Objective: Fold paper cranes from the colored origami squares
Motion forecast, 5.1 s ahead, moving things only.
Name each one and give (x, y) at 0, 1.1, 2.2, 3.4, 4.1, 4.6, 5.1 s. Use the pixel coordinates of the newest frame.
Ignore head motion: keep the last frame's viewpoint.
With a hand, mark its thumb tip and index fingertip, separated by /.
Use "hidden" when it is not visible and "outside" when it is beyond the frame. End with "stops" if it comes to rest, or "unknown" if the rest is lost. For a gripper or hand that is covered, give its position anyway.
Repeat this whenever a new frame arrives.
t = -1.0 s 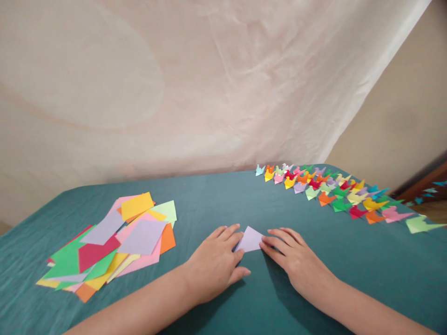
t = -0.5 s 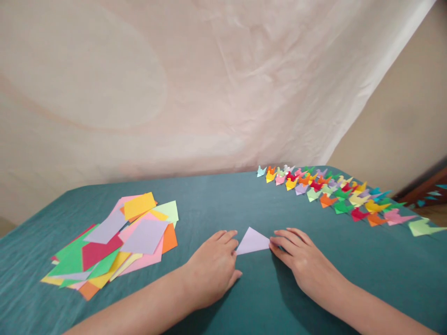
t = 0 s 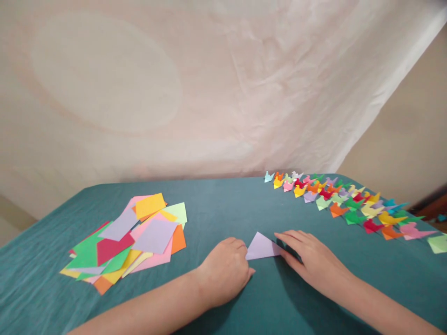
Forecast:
lavender origami paper: (262, 248) (260, 243) (257, 241) (262, 235) (261, 235) (258, 231) (257, 231)
left hand: (255, 277)/(244, 270) (260, 274)/(260, 233) (261, 276)/(255, 233) (259, 262)/(263, 238) (268, 280)/(268, 241) stops
right hand: (287, 250)/(276, 239) (277, 244)/(265, 244) (270, 249)/(261, 249) (269, 234)/(276, 244) (269, 233)/(274, 241) (267, 239)/(258, 230) (265, 239)/(256, 229)

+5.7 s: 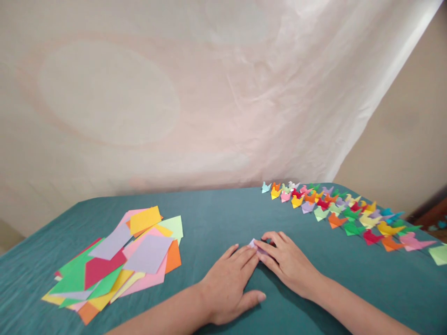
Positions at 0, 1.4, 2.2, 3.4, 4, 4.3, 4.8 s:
right hand: (263, 255)/(253, 244) (264, 256)/(255, 244) (269, 268)/(259, 262) (281, 262)/(283, 268) (271, 269)/(264, 265) (270, 266)/(265, 264) (286, 264)/(283, 269)

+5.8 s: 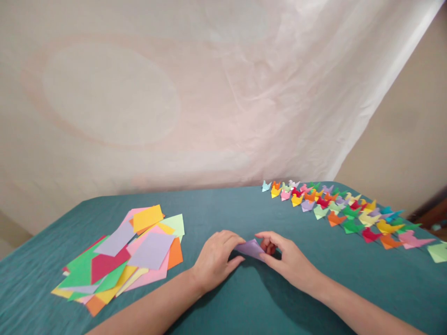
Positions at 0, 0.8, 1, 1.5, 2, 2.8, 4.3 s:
left hand: (243, 259)/(246, 245) (243, 255)/(246, 258) (243, 256)/(247, 259) (237, 254)/(243, 258) (246, 258)/(249, 257) (241, 246)/(242, 246) unknown
right hand: (263, 254)/(256, 240) (260, 254)/(255, 241) (261, 252)/(256, 238) (268, 243)/(264, 232) (272, 249)/(257, 251) (260, 241)/(263, 249) (263, 239)/(262, 243)

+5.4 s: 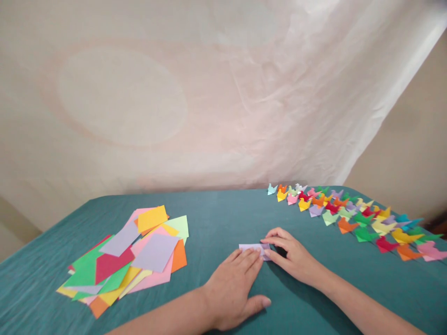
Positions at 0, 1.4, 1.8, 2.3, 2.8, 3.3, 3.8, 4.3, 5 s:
left hand: (272, 307)/(267, 261) (273, 306)/(268, 262) (268, 296)/(266, 258) (260, 292)/(262, 260) (261, 299)/(259, 266) (262, 302)/(258, 265) (262, 302)/(262, 266) (263, 300)/(264, 263) (242, 288)/(243, 271)
right hand: (268, 253)/(262, 246) (272, 256)/(262, 254) (272, 255)/(263, 256) (274, 263)/(263, 257) (274, 277)/(258, 259) (277, 270)/(264, 261) (287, 262)/(278, 264) (270, 274)/(258, 262) (278, 267)/(263, 267)

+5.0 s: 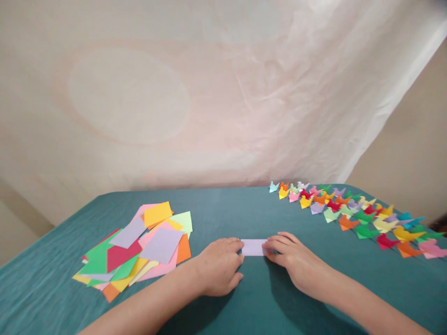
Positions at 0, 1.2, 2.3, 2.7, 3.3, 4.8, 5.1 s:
lavender origami paper: (254, 248) (258, 247) (263, 253) (263, 253) (260, 250) (258, 242) (258, 243)
left hand: (243, 278)/(244, 263) (251, 257)/(245, 253) (249, 252)/(252, 256) (251, 258)/(252, 255) (244, 258)/(246, 259) (271, 298)/(270, 254) unknown
right hand: (278, 259)/(263, 259) (272, 254)/(265, 233) (278, 252)/(266, 254) (279, 249)/(269, 255) (282, 258)/(268, 257) (268, 240)/(273, 251) (269, 240)/(269, 244)

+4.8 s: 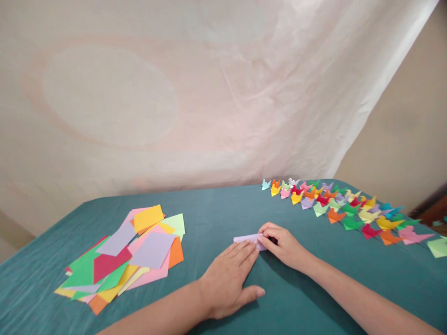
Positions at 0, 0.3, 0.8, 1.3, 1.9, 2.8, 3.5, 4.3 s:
right hand: (261, 238)/(266, 249) (261, 238)/(262, 242) stops

